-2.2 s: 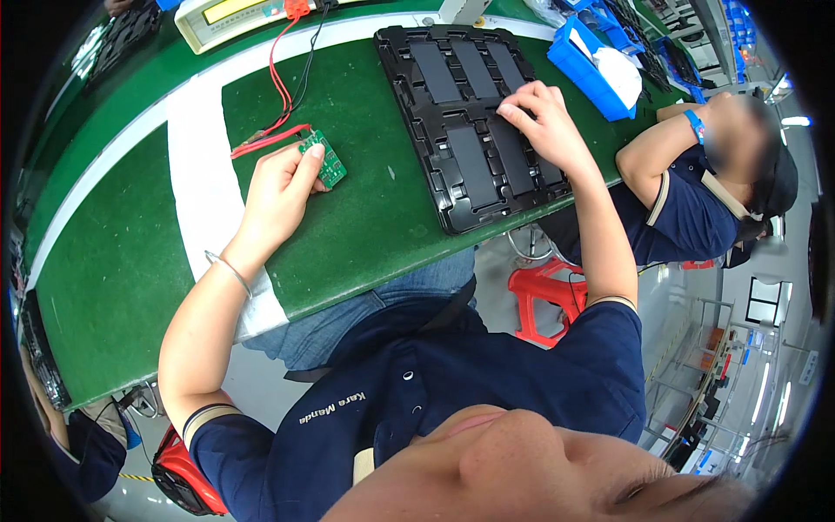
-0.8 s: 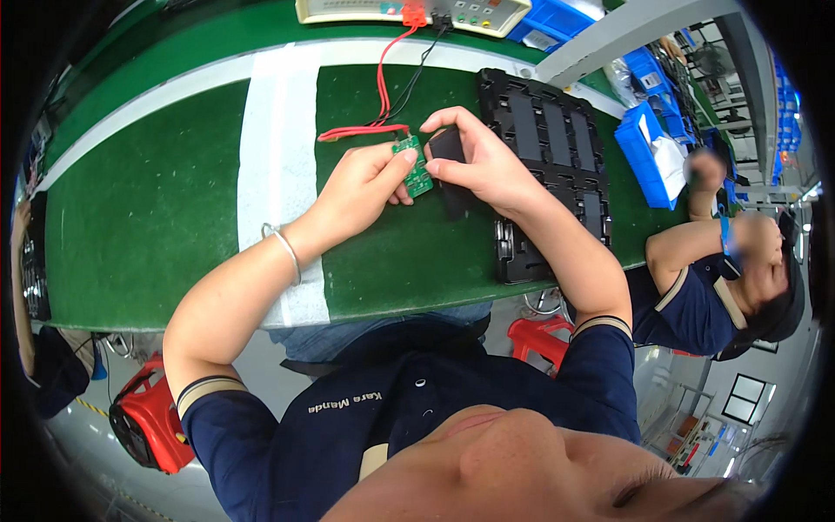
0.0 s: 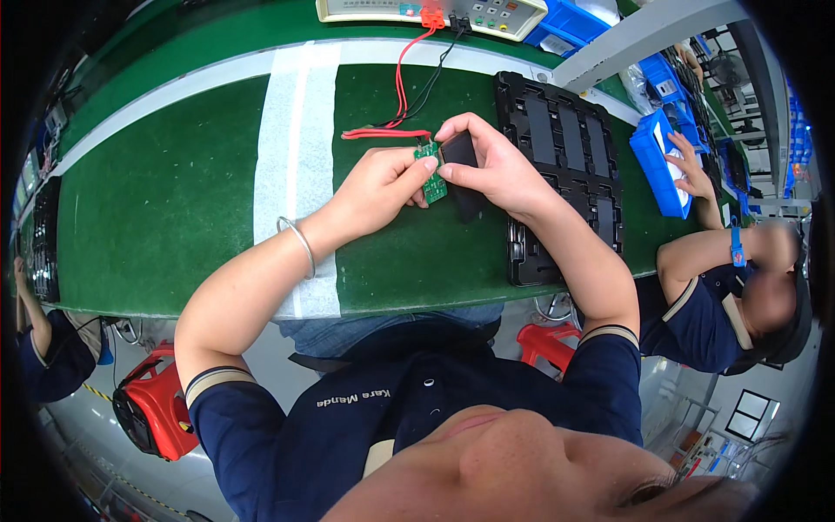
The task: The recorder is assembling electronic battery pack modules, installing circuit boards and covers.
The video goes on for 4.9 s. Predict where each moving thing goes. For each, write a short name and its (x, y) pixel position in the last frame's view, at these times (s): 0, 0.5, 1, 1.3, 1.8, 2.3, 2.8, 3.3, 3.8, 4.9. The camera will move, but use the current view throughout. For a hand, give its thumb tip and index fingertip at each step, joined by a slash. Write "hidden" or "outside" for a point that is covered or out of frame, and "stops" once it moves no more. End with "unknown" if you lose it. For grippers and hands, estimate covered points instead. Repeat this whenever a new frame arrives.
green circuit board with test leads: (431, 174) (429, 176) (426, 169) (424, 170) (420, 166) (414, 179) (390, 216) (404, 208) (410, 200) (401, 159)
flat black battery: (463, 176) (460, 179) (466, 177) (594, 191) (589, 227) (577, 225) stops
flat black battery: (605, 219) (605, 219) (605, 219) (605, 219) (605, 219) (605, 219) (612, 229) (625, 243) (619, 212) (432, 161)
left hand: (434, 163)/(423, 188) (436, 167)/(427, 190) (428, 158)/(419, 182) (423, 159)/(415, 183) (417, 152)/(410, 178) (413, 171)/(392, 196) (386, 200)/(384, 231) (402, 197)/(394, 223) (414, 188)/(409, 211) (404, 146)/(393, 174)
right hand: (440, 172)/(440, 141) (439, 175)/(438, 147) (446, 165)/(449, 137) (597, 162)/(599, 148) (590, 203)/(590, 190) (600, 198)/(603, 194) (606, 209)/(618, 208) (615, 236)/(628, 207) (615, 188)/(628, 162) (414, 160)/(415, 125)

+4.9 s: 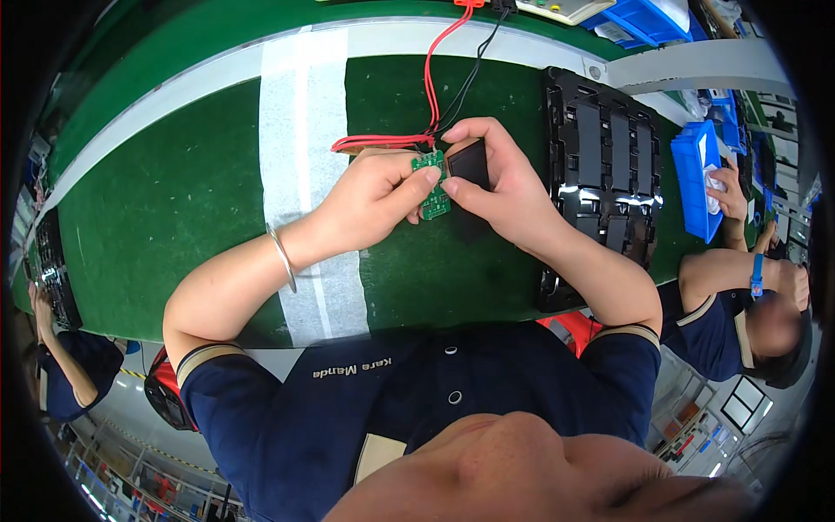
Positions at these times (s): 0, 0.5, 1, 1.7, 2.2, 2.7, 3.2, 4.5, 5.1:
green circuit board with test leads: (432, 185) (431, 190) (424, 207) (411, 160) (413, 167) (419, 164) (422, 167) (438, 165) (474, 183)
black plastic battery tray: (603, 196) (603, 196) (603, 196) (603, 196) (603, 196) (603, 196) (614, 193) (181, 155) (181, 155)
flat black battery: (614, 235) (614, 235) (614, 235) (614, 235) (614, 235) (614, 235) (618, 235) (176, 211) (176, 211)
flat black battery: (468, 189) (467, 192) (462, 195) (654, 242) (626, 218) (626, 218) (647, 229) (210, 194) (210, 194)
left hand: (436, 172)/(423, 200) (436, 188)/(422, 211) (425, 211)/(409, 220) (412, 144)/(406, 164) (413, 154)/(406, 172) (418, 159)/(401, 178) (422, 163)/(402, 180) (440, 158)/(424, 176) (484, 176)/(458, 195)
right hand: (447, 187)/(448, 140) (451, 190)/(443, 142) (446, 209)/(440, 157) (664, 215)/(668, 205) (642, 214)/(643, 214) (642, 206)/(652, 188) (670, 213)/(667, 201) (558, 83)/(536, 75) (590, 125)/(592, 103)

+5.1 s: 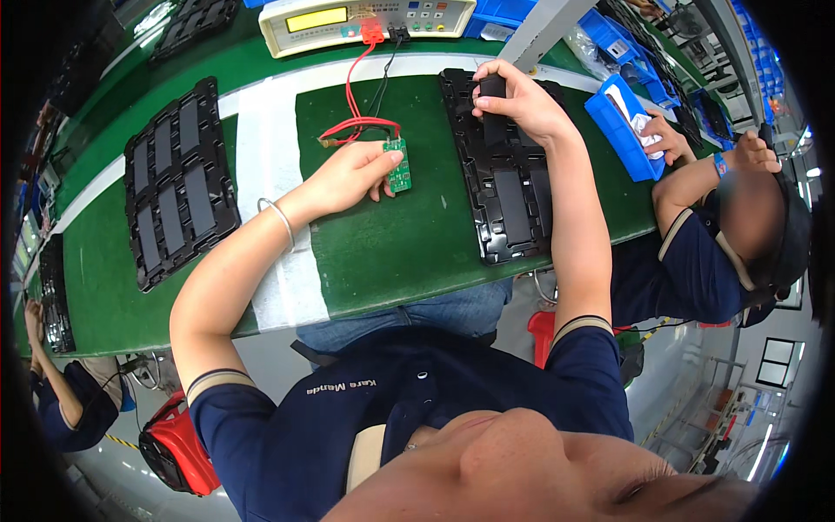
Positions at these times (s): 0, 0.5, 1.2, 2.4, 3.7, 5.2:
green circuit board with test leads: (397, 166) (391, 162) stops
flat black battery: (494, 110) (427, 172) (423, 169) (499, 119) (488, 118) (488, 118)
flat black battery: hidden (511, 111) (511, 111) hidden (422, 162) (419, 164)
left hand: (401, 155)/(388, 181) (390, 150)/(389, 176) (387, 145)/(389, 174) (380, 146)/(379, 172) (389, 147)/(388, 175) (388, 147)/(382, 175)
right hand: (479, 96)/(476, 82) (402, 162)/(403, 141) (398, 157)/(400, 137) (495, 93)/(491, 79) (401, 155)/(398, 131) (397, 157)/(400, 136)

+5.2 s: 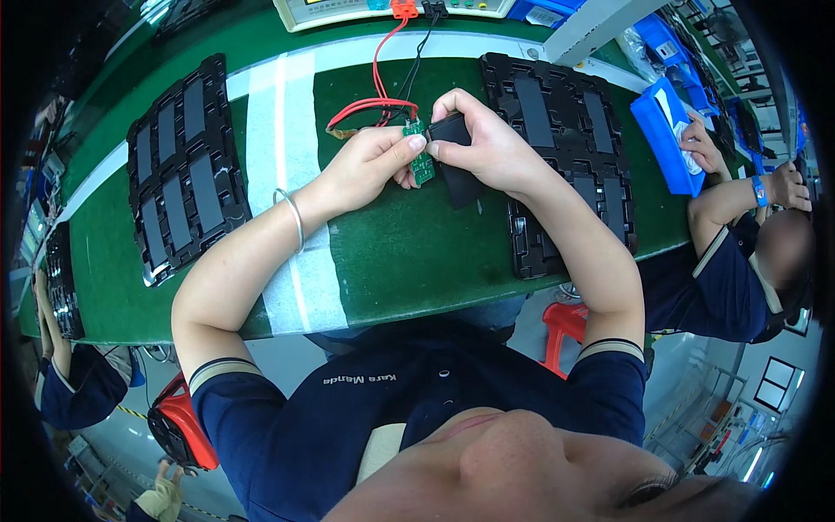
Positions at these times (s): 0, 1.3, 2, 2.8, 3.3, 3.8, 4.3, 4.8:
flat black battery: (455, 161) (570, 117) stops
flat black battery: (599, 124) (599, 124) (518, 122) (456, 155) (454, 156) (626, 101) (601, 125) (601, 125)
right hand: (431, 150)/(436, 126) (582, 68)/(586, 71) (496, 99)/(497, 66) (431, 147)/(430, 117) (430, 144)/(431, 119) (618, 69)/(617, 59) (622, 107)/(622, 111) (619, 202)/(627, 177)

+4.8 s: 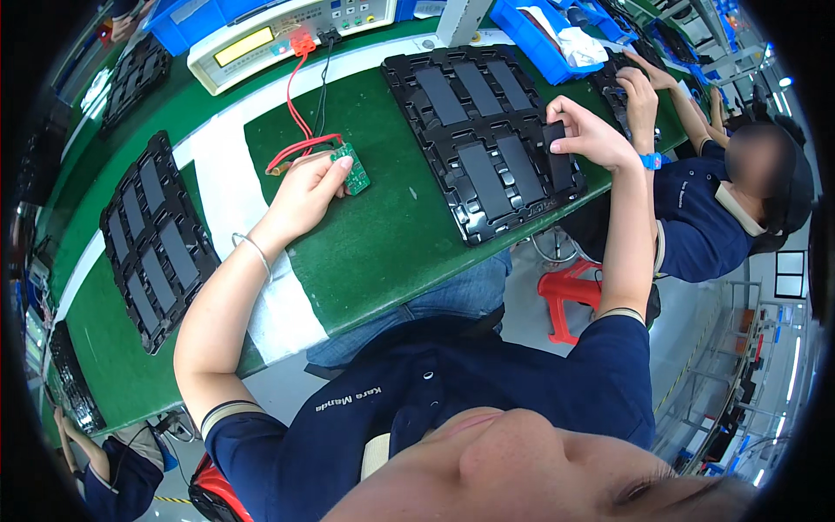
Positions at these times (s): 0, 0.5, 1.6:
green circuit board with test leads: (351, 170) (334, 155) (339, 164)
flat black battery: (558, 155) (375, 150) (376, 163)
left hand: (348, 159)/(339, 188) (328, 141)/(334, 171) (335, 148)/(336, 181)
right hand: (550, 148)/(550, 123) (349, 120)/(339, 113) (348, 157)/(349, 131)

